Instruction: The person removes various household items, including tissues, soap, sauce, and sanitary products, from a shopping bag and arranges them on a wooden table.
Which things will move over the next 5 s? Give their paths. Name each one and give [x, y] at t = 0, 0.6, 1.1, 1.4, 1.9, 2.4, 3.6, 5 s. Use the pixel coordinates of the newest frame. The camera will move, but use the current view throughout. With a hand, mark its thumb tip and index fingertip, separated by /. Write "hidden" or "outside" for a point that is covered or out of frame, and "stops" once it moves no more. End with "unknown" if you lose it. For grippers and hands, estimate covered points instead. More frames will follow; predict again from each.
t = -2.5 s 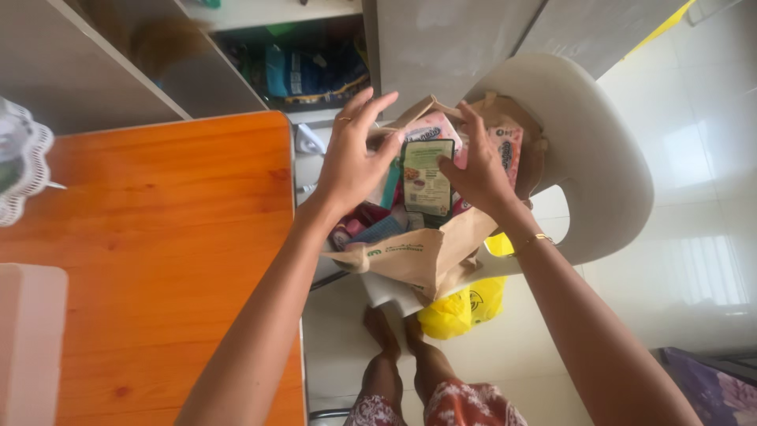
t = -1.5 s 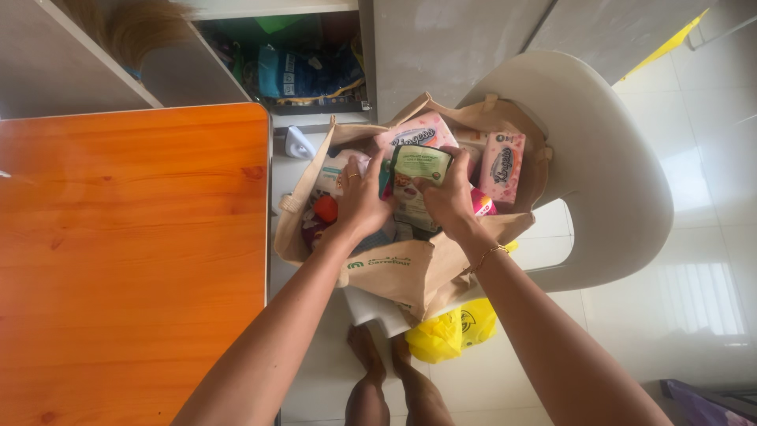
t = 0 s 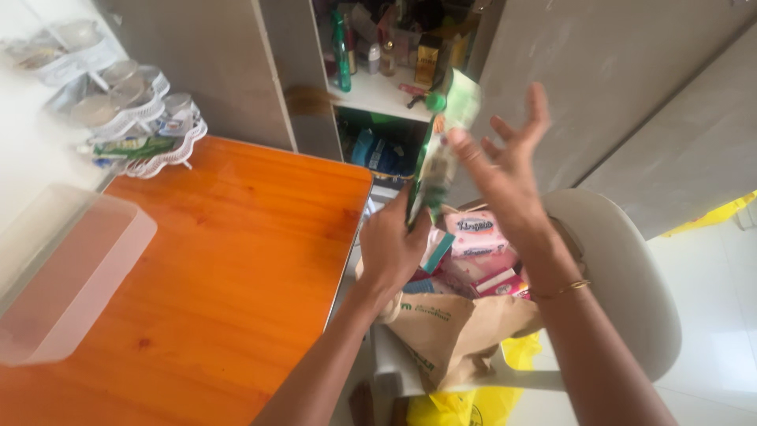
green Del Monte ketchup pouch: [440, 154] [327, 181] [51, 283] outside outside outside outside outside
pale pink Kingess tissue pack: [477, 231] hidden hidden hidden hidden hidden hidden [492, 220]
left hand: [423, 212]/[419, 179] [359, 250]/[299, 174] [161, 342]/[43, 295] [25, 388]/outside outside [40, 339]/outside [28, 393]/outside [447, 227]/[449, 227]
right hand: [457, 141]/[539, 91] [349, 116]/[305, 121] [58, 230]/[61, 225] outside outside outside outside [509, 214]/[527, 206]

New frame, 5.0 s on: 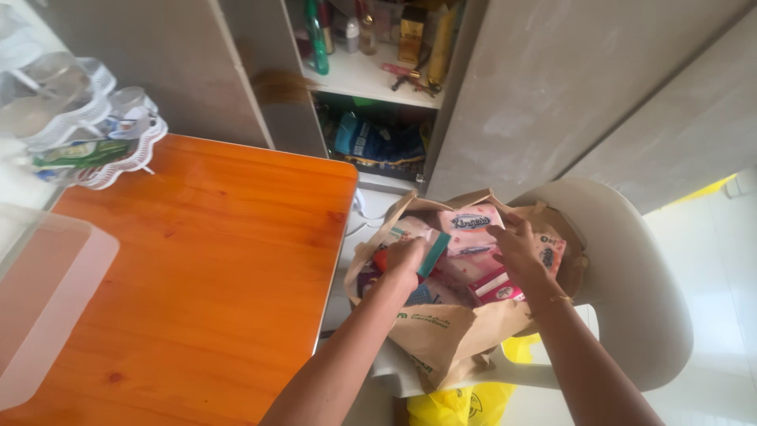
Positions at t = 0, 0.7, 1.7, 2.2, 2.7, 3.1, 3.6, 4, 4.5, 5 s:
pale pink Kingess tissue pack: [472, 226] [475, 229] [439, 215] [276, 273] outside outside outside outside outside outside
left hand: [423, 240]/[426, 239] [437, 240]/[437, 252] [428, 222]/[414, 208] [245, 291]/[227, 249] outside outside outside outside outside outside
right hand: [489, 227]/[508, 216] [488, 218]/[497, 217] [460, 205]/[474, 182] [273, 249]/[279, 230] outside outside outside outside outside outside

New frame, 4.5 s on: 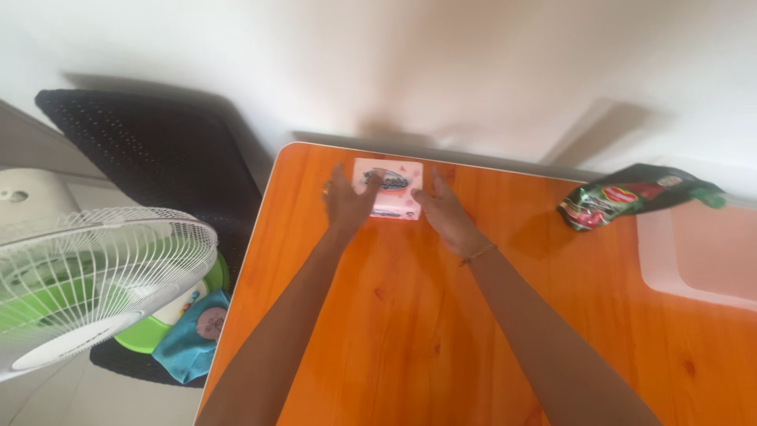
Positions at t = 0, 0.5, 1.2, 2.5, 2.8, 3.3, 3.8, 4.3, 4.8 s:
pale pink Kingess tissue pack: [388, 187] [368, 174] stops
left hand: [382, 177]/[339, 165] [541, 174]/[525, 112] outside outside outside outside outside outside outside
right hand: [414, 190]/[429, 166] [662, 247]/[657, 195] outside outside outside outside outside outside outside

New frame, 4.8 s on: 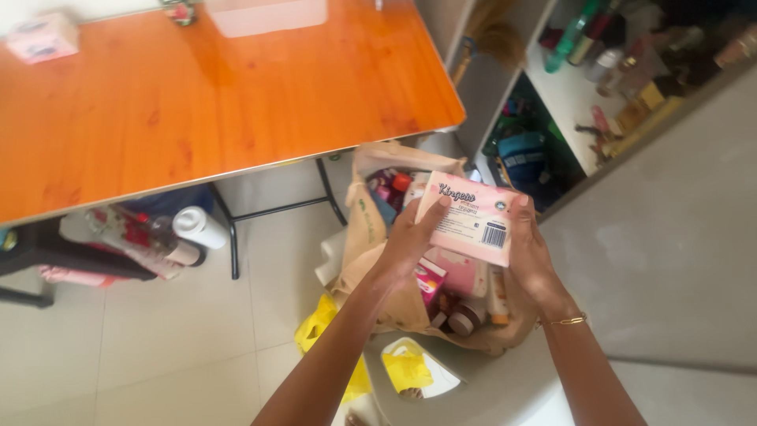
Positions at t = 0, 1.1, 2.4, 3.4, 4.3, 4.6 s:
pale pink Kingess tissue pack: [470, 218] [53, 211] [2, 59] [77, 97] [78, 88] [78, 86]
left hand: [444, 201]/[447, 200] outside outside [56, 83]/[46, 95] [51, 38]/[49, 32] [58, 50]/[46, 31]
right hand: [524, 199]/[495, 196] [83, 173]/[118, 164] outside/[22, 47] [74, 80]/[94, 83] [78, 50]/[102, 40] [54, 76]/[101, 49]

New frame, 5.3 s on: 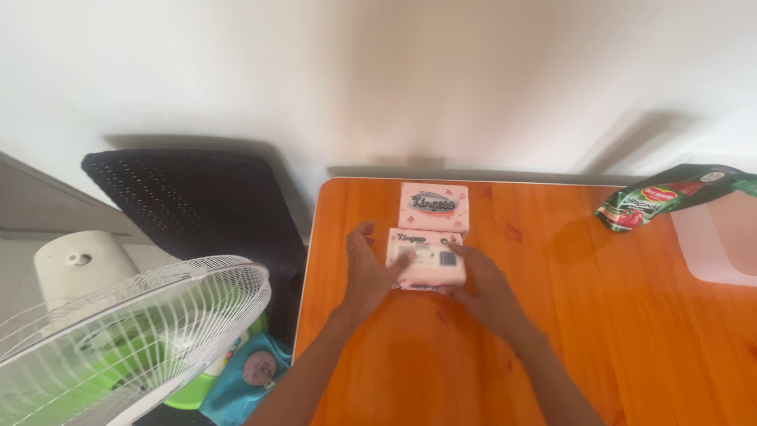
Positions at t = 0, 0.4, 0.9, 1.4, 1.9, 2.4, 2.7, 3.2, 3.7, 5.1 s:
pale pink Kingess tissue pack: [426, 259] [425, 270] [428, 284] [418, 279] [429, 269] [440, 260] [455, 267] stops
left hand: [413, 257]/[372, 222] [414, 293]/[404, 255] [403, 270]/[403, 267] [403, 250]/[378, 248] [409, 237]/[384, 232] [422, 223]/[390, 197] [530, 241]/[504, 173] outside outside outside
right hand: [442, 289]/[450, 243] [447, 268]/[447, 251] [451, 298]/[460, 271] [437, 274]/[444, 290] [446, 269]/[461, 269] [465, 255]/[482, 244] [595, 269]/[626, 227] outside unknown

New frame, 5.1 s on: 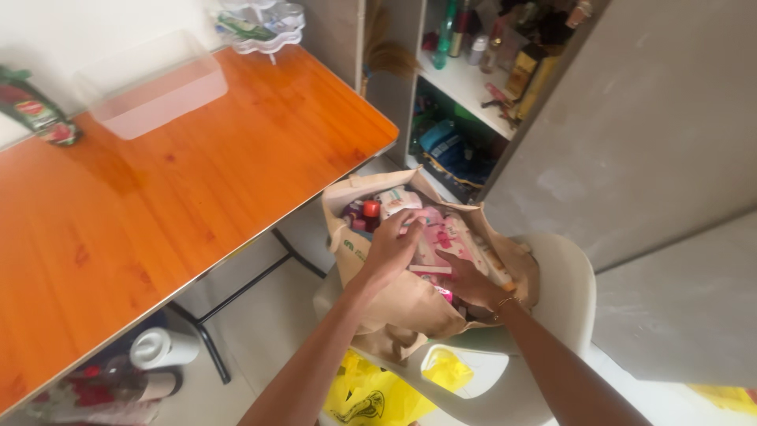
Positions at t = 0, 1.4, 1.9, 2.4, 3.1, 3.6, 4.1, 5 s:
bright pink Sisters sanitary pad pack: [435, 282] [350, 242] [139, 281] [32, 288] outside outside outside outside
left hand: [422, 219]/[420, 211] [304, 223]/[317, 193] [75, 265]/[127, 242] outside/[14, 259] outside outside outside outside
right hand: [434, 281]/[439, 255] [394, 230]/[363, 224] [141, 256]/[161, 240] [25, 256]/[58, 244] outside outside outside [11, 178]/[0, 167]

